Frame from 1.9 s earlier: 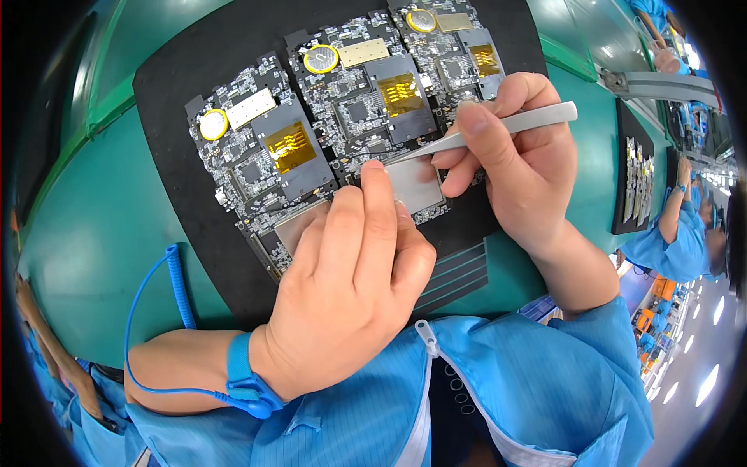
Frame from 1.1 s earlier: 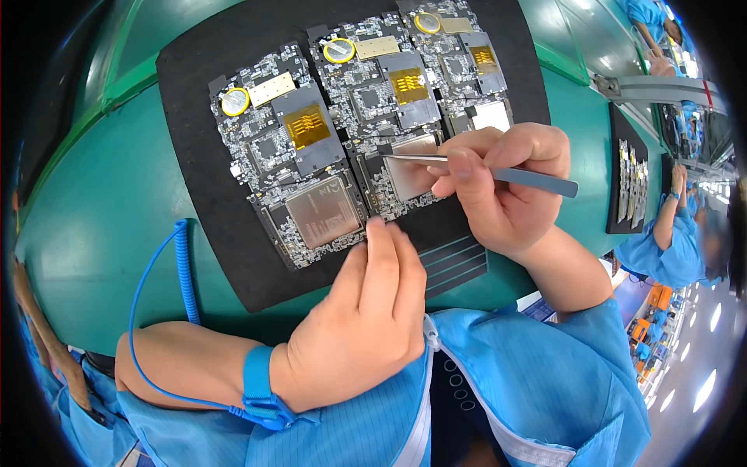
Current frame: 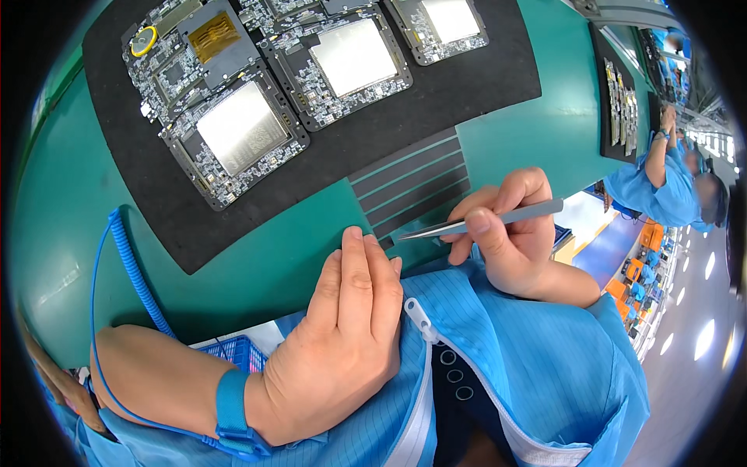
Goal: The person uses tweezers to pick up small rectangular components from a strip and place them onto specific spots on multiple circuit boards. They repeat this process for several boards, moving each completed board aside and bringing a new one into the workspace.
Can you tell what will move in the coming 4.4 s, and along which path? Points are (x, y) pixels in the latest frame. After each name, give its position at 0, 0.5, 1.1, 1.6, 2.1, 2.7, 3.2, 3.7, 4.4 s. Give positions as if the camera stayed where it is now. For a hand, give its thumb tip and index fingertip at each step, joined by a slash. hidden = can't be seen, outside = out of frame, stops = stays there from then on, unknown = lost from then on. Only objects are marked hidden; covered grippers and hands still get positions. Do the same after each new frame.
metal tweezers: (482, 221) (517, 158) (311, 34) (306, 36) (307, 43) (293, 86) (356, 61) (516, 9) hidden
black foam tray with three circuit boards: (309, 79) (309, 79) (309, 79) (309, 79) (309, 79) (309, 79) (309, 79) (306, 16) (605, 114)
small black adhesive pad: (386, 243) (414, 198) (225, 125) (225, 126) (219, 126) (212, 126) (212, 126) hidden hidden
left hand: (370, 295)/(378, 262) (364, 315)/(364, 272) (320, 214)/(266, 151) (318, 215)/(264, 151) (301, 231)/(255, 153) (306, 227)/(271, 168) (301, 231)/(271, 167) (91, 137)/(103, 138) (611, 96)/(601, 99)
right hand: (473, 222)/(498, 203) (541, 119)/(548, 108) (289, 10)/outside (280, 20)/(322, 3) (281, 31)/(323, 7) (259, 92)/(303, 88) (359, 25)/(383, 15) (494, 20)/(476, 16) (638, 154)/(639, 152)

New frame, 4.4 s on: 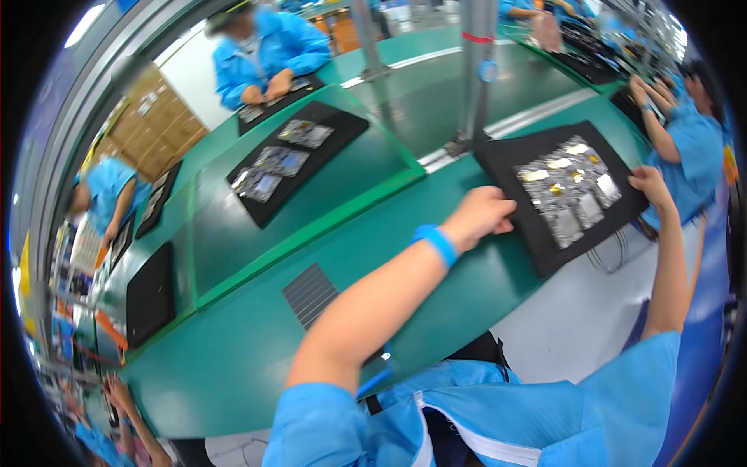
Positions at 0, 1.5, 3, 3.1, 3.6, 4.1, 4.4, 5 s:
metal tweezers: hidden hidden (434, 308) (436, 309) (433, 308) (431, 299) (372, 215) (364, 233)
black foam tray with three circuit boards: (566, 195) (573, 173) stops
black foam tray with three circuit boards: (292, 158) (334, 287) stops
small black adhesive pad: hidden hidden (405, 340) (405, 340) (405, 340) (403, 333) (349, 248) (345, 270)
left hand: (515, 202)/(511, 212) (292, 380)/(293, 363) (392, 369)/(399, 348) (392, 369)/(399, 348) (392, 367)/(399, 348) (391, 368)/(399, 349) (366, 300)/(364, 277) (363, 304)/(360, 285)
right hand: (630, 181)/(632, 178) (402, 349)/(404, 329) (421, 310)/(428, 311) (423, 310)/(430, 311) (421, 309)/(428, 311) (427, 290)/(429, 296) (365, 201)/(372, 213) (351, 226)/(361, 232)

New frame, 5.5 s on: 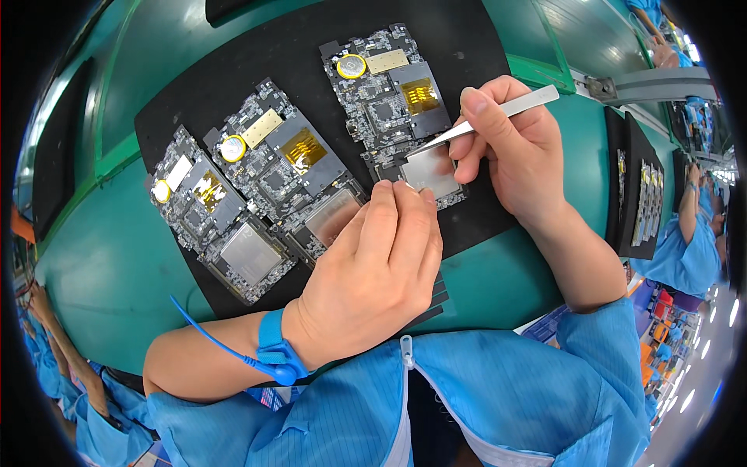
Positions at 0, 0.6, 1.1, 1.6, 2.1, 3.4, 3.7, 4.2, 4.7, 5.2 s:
metal tweezers: (483, 120) (481, 119) (487, 119) (484, 123) (485, 121) (489, 127) (503, 165) (487, 182) (513, 182) (514, 291)
left hand: (401, 240)/(419, 200) (407, 237)/(422, 201) (409, 235)/(421, 200) (406, 239)/(423, 202) (403, 239)/(421, 200) (401, 233)/(420, 198) (400, 251)/(420, 203) (405, 256)/(413, 204) (399, 273)/(418, 225) (402, 333)/(419, 311)
right hand: (475, 96)/(468, 110) (473, 93)/(468, 109) (485, 89)/(481, 108) (476, 99)/(471, 114) (475, 97)/(471, 113) (473, 105)/(471, 119) (478, 156)/(486, 147) (446, 171)/(460, 163) (495, 174)/(496, 168) (494, 289)/(505, 280)

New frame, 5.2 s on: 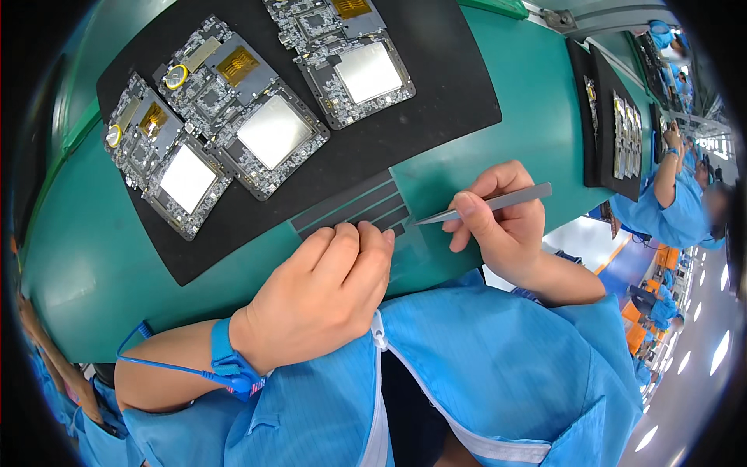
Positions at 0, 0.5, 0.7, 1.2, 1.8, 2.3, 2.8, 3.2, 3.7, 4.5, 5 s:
metal tweezers: (486, 205) (476, 207) (484, 205) (476, 200) (481, 159) (301, 41) (297, 45) (298, 44) (319, 44) (329, 82) (329, 135)
small black adhesive pad: (398, 230) (398, 230) (398, 230) (400, 231) (407, 211) (250, 133) (246, 134) (248, 134) (244, 134) (237, 134) (237, 134)
left hand: (364, 269)/(379, 239) (356, 275)/(377, 244) (355, 277)/(378, 244) (358, 273)/(379, 240) (359, 277)/(373, 242) (296, 225)/(277, 167) (297, 222)/(279, 166) (297, 222)/(279, 165) (293, 224)/(279, 168) (297, 225)/(285, 171) (296, 229)/(279, 168)
right hand: (462, 203)/(474, 195) (457, 207)/(470, 199) (463, 203)/(476, 196) (458, 205)/(469, 191) (490, 134)/(481, 127) (268, 29)/(290, 24) (263, 38)/(289, 28) (262, 38)/(288, 33) (287, 35)/(312, 17) (303, 76)/(332, 40) (282, 157)/(286, 127)

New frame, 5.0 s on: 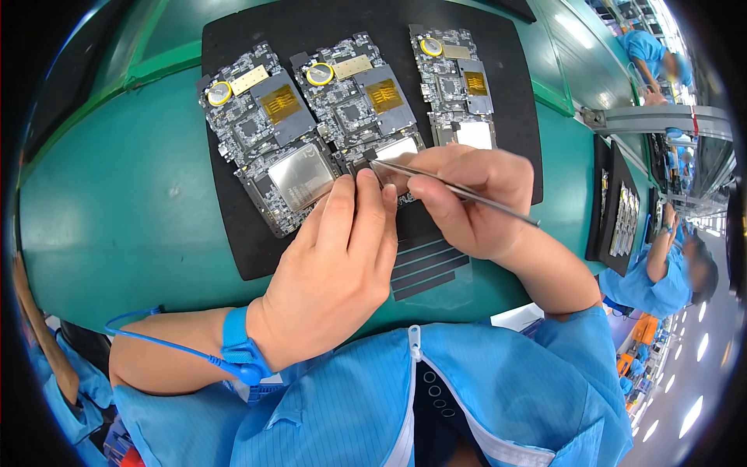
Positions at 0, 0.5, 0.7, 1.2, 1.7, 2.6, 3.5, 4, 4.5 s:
metal tweezers: (455, 188) (447, 195) (445, 205) (481, 211) (513, 266) (523, 281) (359, 124) (358, 124) (381, 135)
small black adhesive pad: hidden hidden hidden hidden (446, 275) (455, 290) (290, 177) stops
left hand: (370, 252)/(381, 196) (374, 250)/(380, 200) (372, 249)/(379, 201) (369, 248)/(386, 198) (401, 329)/(419, 302) (408, 325)/(419, 299) (336, 260)/(307, 211) (317, 245)/(303, 218) (322, 243)/(311, 210)
right hand: (404, 191)/(425, 169) (399, 193)/(425, 179) (404, 195)/(420, 190) (434, 195)/(455, 191) (509, 254)/(520, 249) (526, 265)/(542, 262) (340, 100)/(374, 98) (339, 106)/(374, 98) (358, 125)/(392, 112)

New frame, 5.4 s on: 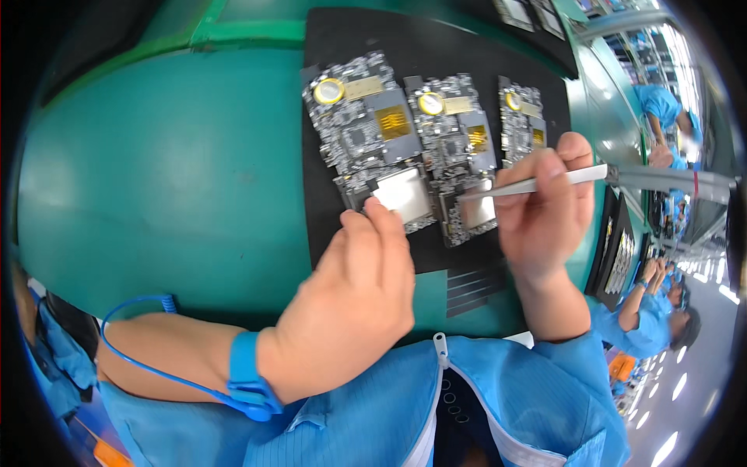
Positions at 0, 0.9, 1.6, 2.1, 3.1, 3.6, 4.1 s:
metal tweezers: (535, 184) (623, 284) (618, 192) (597, 116) (583, 210) (561, 275) (522, 294)
black foam tray with three circuit boards: (441, 142) (571, 262) (599, 251) (625, 259) stops
black foam tray with three circuit boards: hidden (527, 7) (527, 7) (527, 7) (481, 89) (500, 147) (500, 147)
left hand: (383, 281)/(385, 228) (582, 248)/(560, 252) (499, 59)/(491, 43) (448, 0)/outside (406, 119)/(357, 50) (230, 293)/(231, 232) (440, 341)/(465, 320)
right hand: (554, 158)/(558, 147) (615, 286)/(615, 274) (631, 292)/(634, 291) (586, 114)/(580, 108) (549, 177)/(559, 147) (581, 257)/(562, 265) (513, 288)/(516, 288)

